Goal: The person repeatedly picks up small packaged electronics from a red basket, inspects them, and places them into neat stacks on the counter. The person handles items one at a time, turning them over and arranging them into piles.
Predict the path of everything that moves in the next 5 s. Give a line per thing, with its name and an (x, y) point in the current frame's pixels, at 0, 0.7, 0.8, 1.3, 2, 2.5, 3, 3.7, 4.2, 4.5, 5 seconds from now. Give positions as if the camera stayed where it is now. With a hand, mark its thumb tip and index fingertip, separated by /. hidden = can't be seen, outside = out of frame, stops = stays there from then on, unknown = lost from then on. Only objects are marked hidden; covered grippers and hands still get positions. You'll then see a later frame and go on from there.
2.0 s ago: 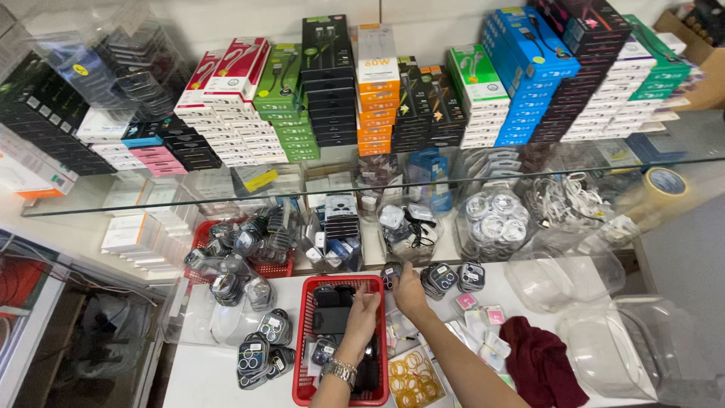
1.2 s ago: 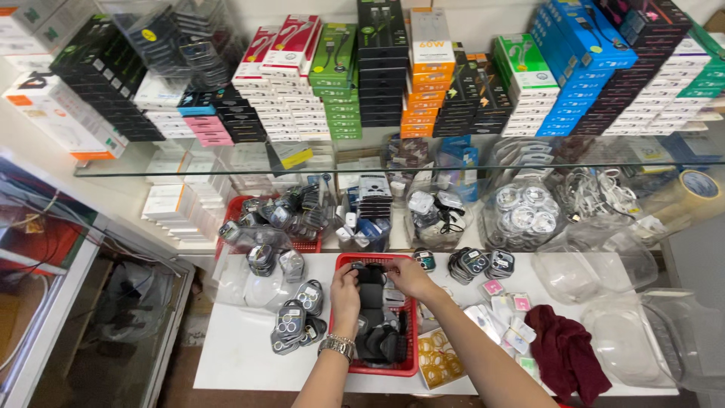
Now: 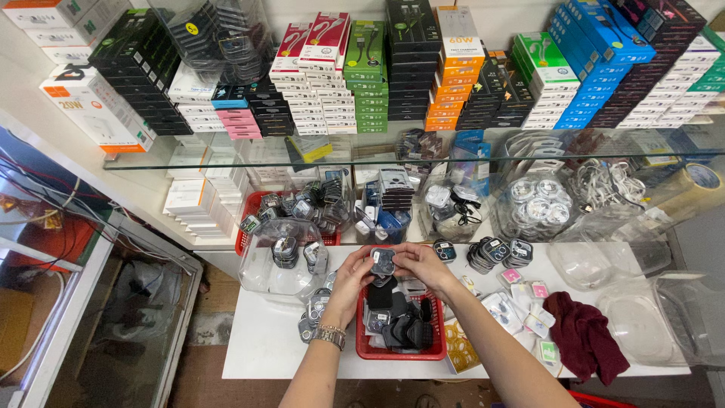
stack of lens protector cases: (382, 263) (347, 280) (348, 282) (364, 261) (346, 280) (347, 268) (359, 272) (354, 271) (367, 265) (360, 279) (368, 280)
dark lens protector case: hidden (378, 269) (380, 269) (390, 253) hidden hidden hidden hidden hidden hidden hidden
blue-grey lens protector case: hidden hidden hidden hidden (377, 259) (377, 244) hidden hidden hidden hidden hidden
clear lens protector case: hidden hidden hidden hidden hidden hidden (411, 280) (381, 246) hidden hidden hidden
silver lens protector case: hidden hidden hidden hidden hidden hidden hidden hidden (398, 295) (396, 300) (398, 273)
left hand: (369, 262)/(371, 251) (343, 273)/(349, 257) (345, 273)/(352, 260) (376, 257)/(377, 248) (350, 267)/(350, 261) (356, 258)/(356, 252) (369, 261)/(369, 261) (366, 258)/(368, 258) (380, 257)/(378, 253) (371, 269)/(369, 265) (382, 277)/(382, 270)
right hand: (395, 257)/(388, 254) (377, 281)/(391, 269) (382, 274)/(387, 272) (402, 251)/(397, 242) (387, 263)/(385, 253) (391, 249)/(390, 244) (415, 277)/(410, 265) (397, 254)/(395, 250) (412, 265)/(409, 257) (404, 308)/(399, 282) (408, 262)/(407, 263)

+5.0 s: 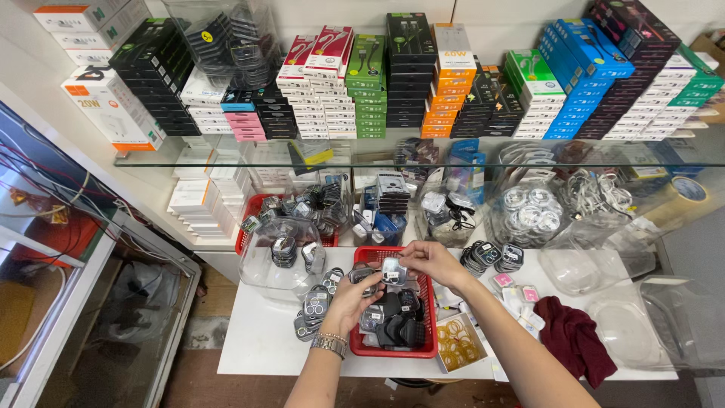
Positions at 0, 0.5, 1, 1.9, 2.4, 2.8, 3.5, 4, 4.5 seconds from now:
stack of lens protector cases: (365, 278) (348, 286) (344, 284) (352, 272) (349, 283) (350, 277) (367, 263) stops
clear lens protector case: hidden hidden (396, 294) (391, 278) (384, 284) (384, 284) hidden hidden hidden
blue lens protector case: hidden hidden hidden hidden (386, 325) (399, 258) (392, 250) stops
left hand: (379, 275)/(378, 269) (357, 274)/(357, 271) (355, 275)/(356, 275) (365, 263)/(364, 262) (335, 258)/(359, 268) (321, 253)/(365, 262) (380, 252)/(381, 247) stops
right hand: (404, 263)/(403, 263) (395, 300)/(394, 292) (396, 306)/(394, 298) (402, 274)/(401, 270) (395, 334)/(380, 320) (406, 255)/(403, 244) (409, 264)/(405, 253) (412, 253)/(403, 245) (410, 253)/(404, 246)

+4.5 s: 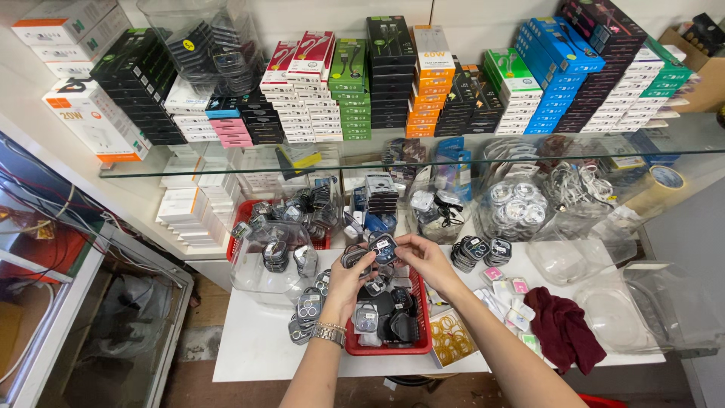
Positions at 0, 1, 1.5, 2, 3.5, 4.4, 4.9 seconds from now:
stack of lens protector cases: (356, 258) (343, 272) (347, 286) (360, 278) (354, 267) (346, 266) (351, 271)
blue lens protector case: (383, 248) (384, 273) (380, 272) hidden hidden hidden hidden
small bunch of black lens protector cases: (402, 326) (402, 326) (399, 310) (383, 276) (393, 259) (408, 259) (396, 261)
left hand: (373, 255)/(370, 247) (346, 254)/(348, 259) (357, 270)/(357, 274) (368, 270)/(368, 269) (372, 267)/(366, 257) (364, 265)/(357, 257) (362, 262)/(361, 263)
right hand: (400, 250)/(394, 244) (398, 299)/(397, 283) (404, 321)/(400, 298) (380, 306)/(382, 259) (399, 261)/(392, 260) (407, 268)/(407, 259) (394, 261)/(399, 249)

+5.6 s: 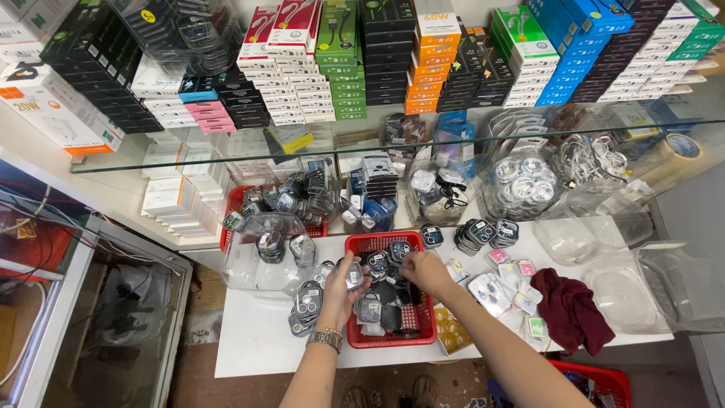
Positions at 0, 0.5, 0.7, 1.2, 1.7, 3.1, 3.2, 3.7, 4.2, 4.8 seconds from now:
grey lens protector case: hidden (395, 291) (395, 291) (389, 264) (395, 263) hidden hidden hidden hidden hidden
left hand: (348, 254)/(360, 261) (348, 263)/(358, 268) (355, 266)/(360, 268) (383, 274)/(379, 265) (364, 265)/(371, 270) (376, 276)/(376, 270) (378, 277)/(377, 270) (365, 269)/(365, 267) (351, 266)/(351, 266) (364, 274)/(365, 275)
right hand: (400, 274)/(407, 269) (414, 304)/(413, 283) (413, 308)/(412, 286) (405, 259)/(398, 262) (404, 262)/(406, 251) (400, 274)/(389, 269) (402, 273)/(389, 267) (403, 259)/(397, 249) (402, 268)/(403, 264) (404, 290)/(399, 292)

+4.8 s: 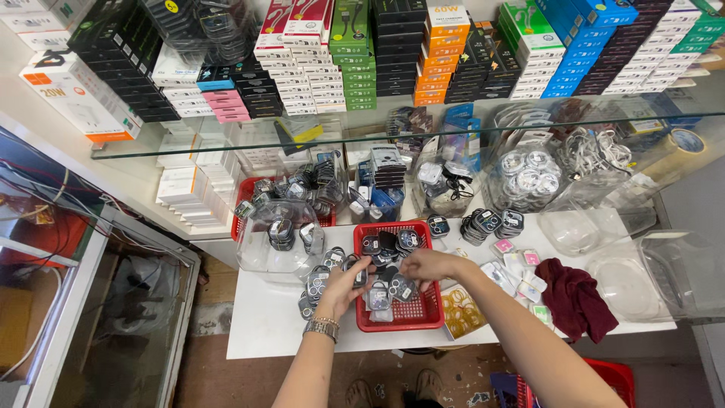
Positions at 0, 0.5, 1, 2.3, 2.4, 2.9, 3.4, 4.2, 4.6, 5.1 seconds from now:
stack of lens protector cases: (356, 272) (357, 268) (347, 279) (371, 263) (369, 260) (376, 246) (362, 256) (376, 248) (362, 253) (379, 246)
small bunch of black lens protector cases: (408, 240) (408, 240) (408, 240) (402, 247) (401, 241) (392, 231) (402, 244) hidden hidden hidden
clear lens protector case: (402, 287) (388, 253) hidden hidden hidden hidden hidden hidden hidden hidden
left hand: (368, 259)/(369, 261) (371, 261)/(371, 259) (346, 262)/(351, 266) (358, 252)/(375, 243) (355, 251)/(370, 242) (361, 234)/(380, 229) (347, 239)/(369, 236) (359, 234)/(377, 235) (344, 239)/(363, 240) (380, 240)/(386, 233)
right hand: (408, 277)/(402, 279) (399, 256)/(395, 251) (405, 275)/(398, 269) (409, 260)/(399, 231) (403, 256)/(399, 227) (392, 252)/(376, 222) (405, 253)/(409, 237) (380, 234)/(393, 228) (404, 271)/(400, 240) (393, 265)/(391, 227)

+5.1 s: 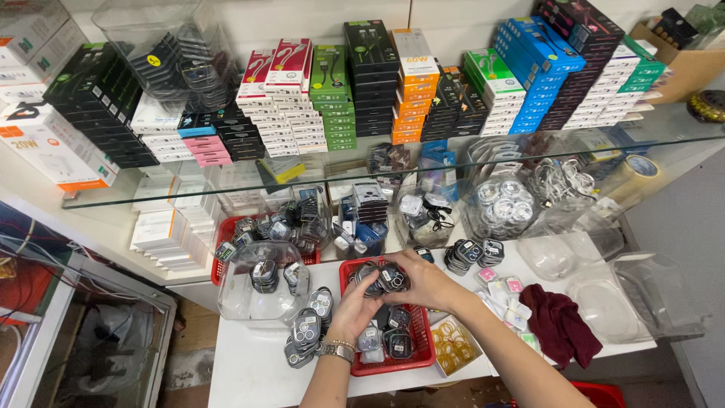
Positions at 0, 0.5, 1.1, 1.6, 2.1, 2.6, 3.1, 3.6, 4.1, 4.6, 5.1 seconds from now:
stack of lens protector cases: (373, 279) (386, 280) (409, 288) (415, 291) (429, 304) (429, 287) (448, 294) (437, 297) (460, 297) (462, 306) (464, 286)
yellow rubber band: hidden hidden hidden (446, 334) (444, 297) (448, 277) (458, 284) hidden hidden hidden hidden
left hand: (373, 272)/(379, 264) (364, 268)/(386, 264) (412, 286)/(411, 278) (413, 289)/(414, 282) (426, 301)/(435, 298) (430, 285)/(433, 275) (456, 300)/(449, 272) (436, 294)/(433, 289) (439, 294)/(445, 296) (447, 306)/(452, 306) (462, 287)/(461, 278)
right hand: (387, 298)/(383, 259) (380, 285)/(404, 274) (418, 290)/(419, 272) (450, 350)/(449, 344) (442, 302)/(442, 302) (468, 260)/(447, 261) (469, 266)/(457, 268) (447, 298)/(448, 286) (476, 297)/(471, 296) (482, 305)/(478, 306) (477, 290)/(477, 276)

